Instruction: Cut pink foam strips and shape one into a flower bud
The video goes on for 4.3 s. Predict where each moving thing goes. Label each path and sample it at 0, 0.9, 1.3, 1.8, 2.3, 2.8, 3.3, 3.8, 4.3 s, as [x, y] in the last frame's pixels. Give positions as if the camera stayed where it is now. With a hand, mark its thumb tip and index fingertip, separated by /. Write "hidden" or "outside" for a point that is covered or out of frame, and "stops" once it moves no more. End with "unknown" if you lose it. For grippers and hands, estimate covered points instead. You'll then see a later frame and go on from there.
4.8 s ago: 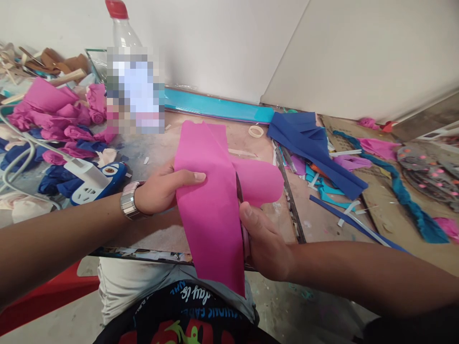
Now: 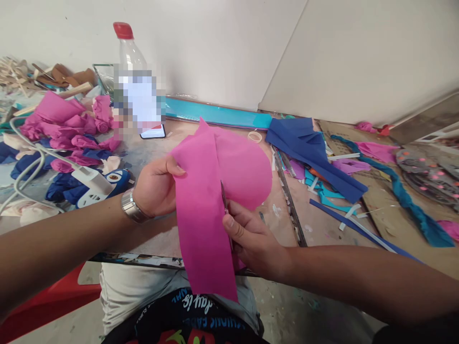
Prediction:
right hand: [221, 216]/[206, 208] [227, 209]/[213, 210] [227, 207]/[210, 202] [226, 209]/[211, 208] [225, 211]/[211, 208] [226, 213]/[212, 215] [225, 211]/[211, 209] [228, 210]/[211, 206] [230, 210]/[217, 207]

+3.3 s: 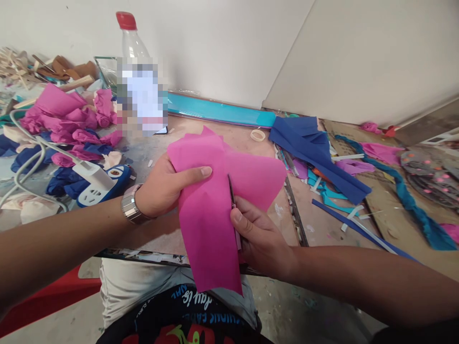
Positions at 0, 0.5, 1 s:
left hand: [211, 167]/[211, 154] [216, 177]/[216, 161] [209, 158]/[214, 158]

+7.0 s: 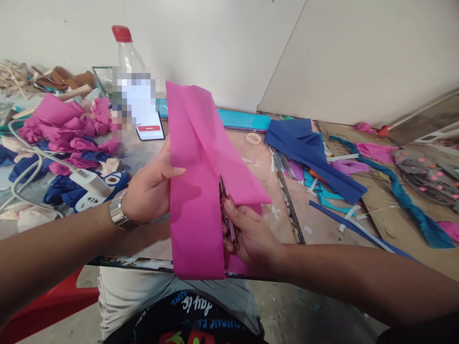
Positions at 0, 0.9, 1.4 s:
pink foam sheet: [204, 179] [205, 187] [201, 189]
left hand: [192, 168]/[197, 125] [197, 162]/[198, 136] [208, 166]/[202, 130]

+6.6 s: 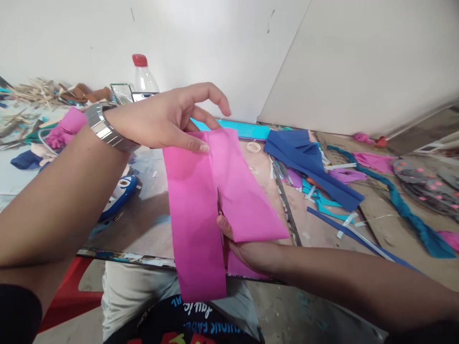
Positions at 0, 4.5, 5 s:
pink foam sheet: [209, 199] [215, 226] [217, 227]
left hand: [209, 151]/[229, 120] [226, 195]/[256, 180] [227, 195]/[262, 182]

